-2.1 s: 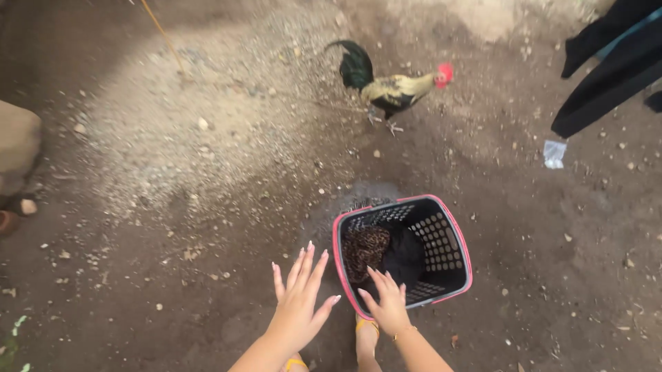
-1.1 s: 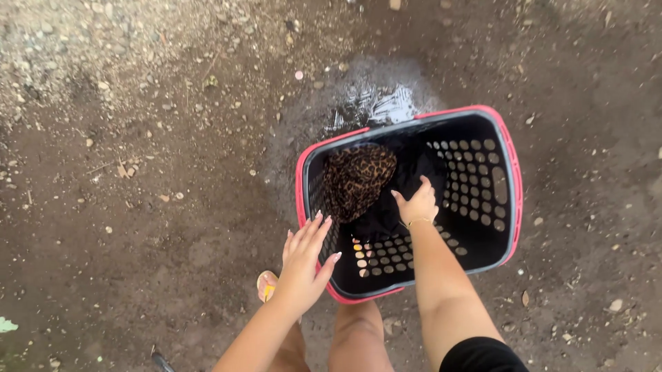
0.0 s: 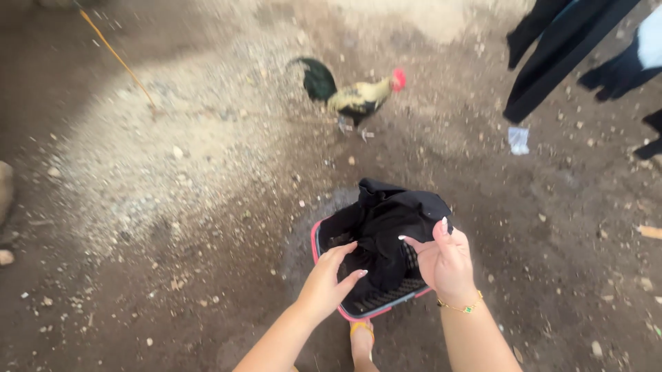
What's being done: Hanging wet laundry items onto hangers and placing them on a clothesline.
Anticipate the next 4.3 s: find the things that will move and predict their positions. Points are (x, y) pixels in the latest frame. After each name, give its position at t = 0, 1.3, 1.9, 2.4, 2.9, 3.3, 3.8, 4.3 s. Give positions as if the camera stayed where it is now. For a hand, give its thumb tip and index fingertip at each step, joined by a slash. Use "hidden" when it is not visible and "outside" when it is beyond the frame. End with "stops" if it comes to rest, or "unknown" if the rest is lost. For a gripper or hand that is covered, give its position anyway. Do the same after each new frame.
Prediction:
black T-shirt: (393, 236) outside outside outside outside outside outside outside
left hand: (362, 274)/(353, 244) (221, 366)/(160, 349) outside outside outside outside outside outside
right hand: (442, 226)/(426, 220) (205, 295)/(142, 268) (234, 248)/(216, 262) outside/(149, 340) outside/(168, 323) (61, 358)/(121, 331) (130, 281)/(127, 260) (61, 282)/(53, 270)

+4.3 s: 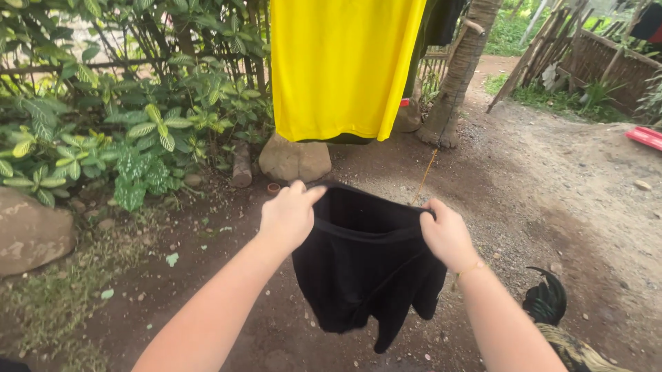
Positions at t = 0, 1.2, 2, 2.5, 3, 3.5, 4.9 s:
black T-shirt: (364, 263) (264, 197) (128, 97) (100, 55) (97, 47) (110, 77) (338, 213)
black plastic hanger: hidden hidden outside outside outside outside (415, 104)
left hand: (307, 204)/(325, 190) (248, 126)/(247, 111) outside outside outside outside (371, 155)/(362, 160)
right hand: (429, 214)/(425, 209) (313, 153)/(310, 150) outside outside outside outside (437, 155)/(436, 145)

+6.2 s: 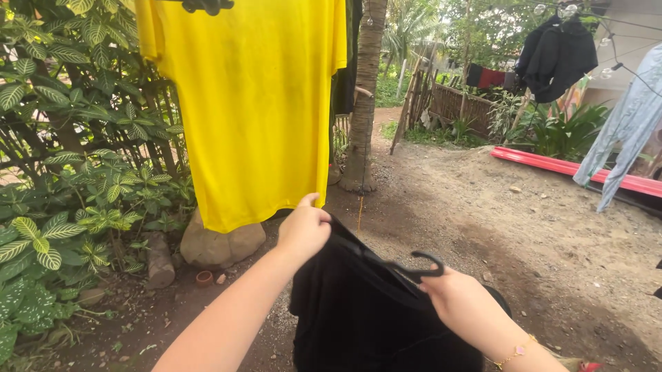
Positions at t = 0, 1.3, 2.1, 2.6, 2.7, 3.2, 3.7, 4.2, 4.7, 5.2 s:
black T-shirt: (367, 320) (363, 335) (362, 332) (358, 331) (358, 328) (337, 336) (322, 371) outside outside outside
black plastic hanger: (391, 271) (364, 272) (360, 257) (359, 252) (363, 249) (339, 256) (302, 281) (164, 309) outside hidden
left hand: (322, 227)/(329, 222) (330, 265)/(333, 257) (324, 257)/(324, 247) (317, 249)/(310, 219) (312, 252)/(302, 224) (297, 260)/(296, 246) (257, 282)/(255, 269) (119, 315)/(113, 289) outside unknown
right hand: (424, 289)/(423, 284) (439, 291)/(435, 261) (458, 275)/(444, 263) (419, 272)/(417, 259) (421, 269)/(420, 256) (397, 275)/(393, 257) (367, 315)/(347, 292) outside/(225, 316) outside unknown

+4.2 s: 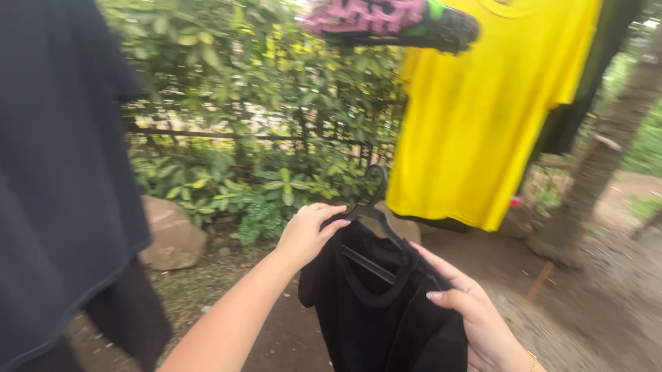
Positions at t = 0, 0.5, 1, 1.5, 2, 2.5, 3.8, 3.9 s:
black T-shirt: (383, 315) (288, 253) (198, 184) (146, 109) (96, 99) (46, 122) (55, 170) (55, 170)
black plastic hanger: (370, 229) (286, 138) (171, 27) outside outside outside hidden hidden
left hand: (343, 224)/(344, 210) (287, 157)/(285, 136) (201, 91)/(207, 50) outside outside outside (259, 298)/(245, 252) (267, 304)/(252, 256)
right hand: (431, 302)/(405, 250) (314, 186)/(309, 153) (217, 51)/(201, 38) outside outside outside (259, 273)/(277, 241) (267, 279)/(286, 247)

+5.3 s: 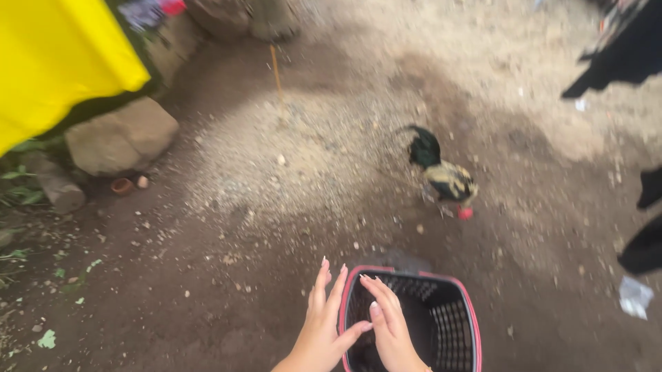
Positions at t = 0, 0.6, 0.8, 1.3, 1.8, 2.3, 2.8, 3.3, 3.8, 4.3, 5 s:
leopard-print shorts with blue lining: hidden (376, 272) (376, 272) (375, 290) (389, 245) (393, 224) (411, 228) (383, 236) (401, 253) (417, 288) (356, 239)
left hand: (368, 327)/(343, 270) (371, 261)/(363, 232) (368, 264)/(365, 241) (359, 262)/(354, 245) (366, 286)/(360, 271) (392, 244)/(391, 226) (413, 179)/(411, 169) (325, 189)/(319, 191) (348, 244)/(302, 235) (352, 271)/(343, 238) (235, 223)/(235, 206)
right hand: (370, 307)/(364, 283) (396, 301)/(393, 301) (396, 296)/(397, 297) (381, 311)/(383, 319) (404, 275)/(399, 270) (429, 261)/(441, 239) (426, 245)/(447, 226) (462, 202)/(450, 204) (411, 180)/(414, 174) (447, 206)/(456, 188) (470, 191)/(475, 181)

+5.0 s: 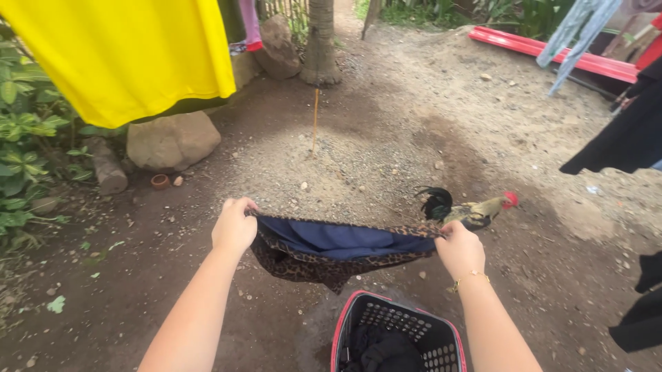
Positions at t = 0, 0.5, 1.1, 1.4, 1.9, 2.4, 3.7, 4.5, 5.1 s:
leopard-print shorts with blue lining: (336, 251) (333, 262) (283, 270) (269, 261) (196, 286) (135, 299) (81, 275) (28, 255) outside
left hand: (249, 221)/(252, 208) (229, 212)/(243, 212) (164, 242)/(152, 246) (131, 251)/(141, 262) (64, 251)/(67, 276) (24, 242)/(37, 234) outside outside outside
right hand: (439, 238)/(445, 231) (400, 221)/(396, 211) (373, 222)/(377, 223) (354, 205)/(350, 210) (293, 179)/(291, 180) (153, 254)/(183, 235) (145, 170)/(156, 170) (116, 116)/(109, 116) outside

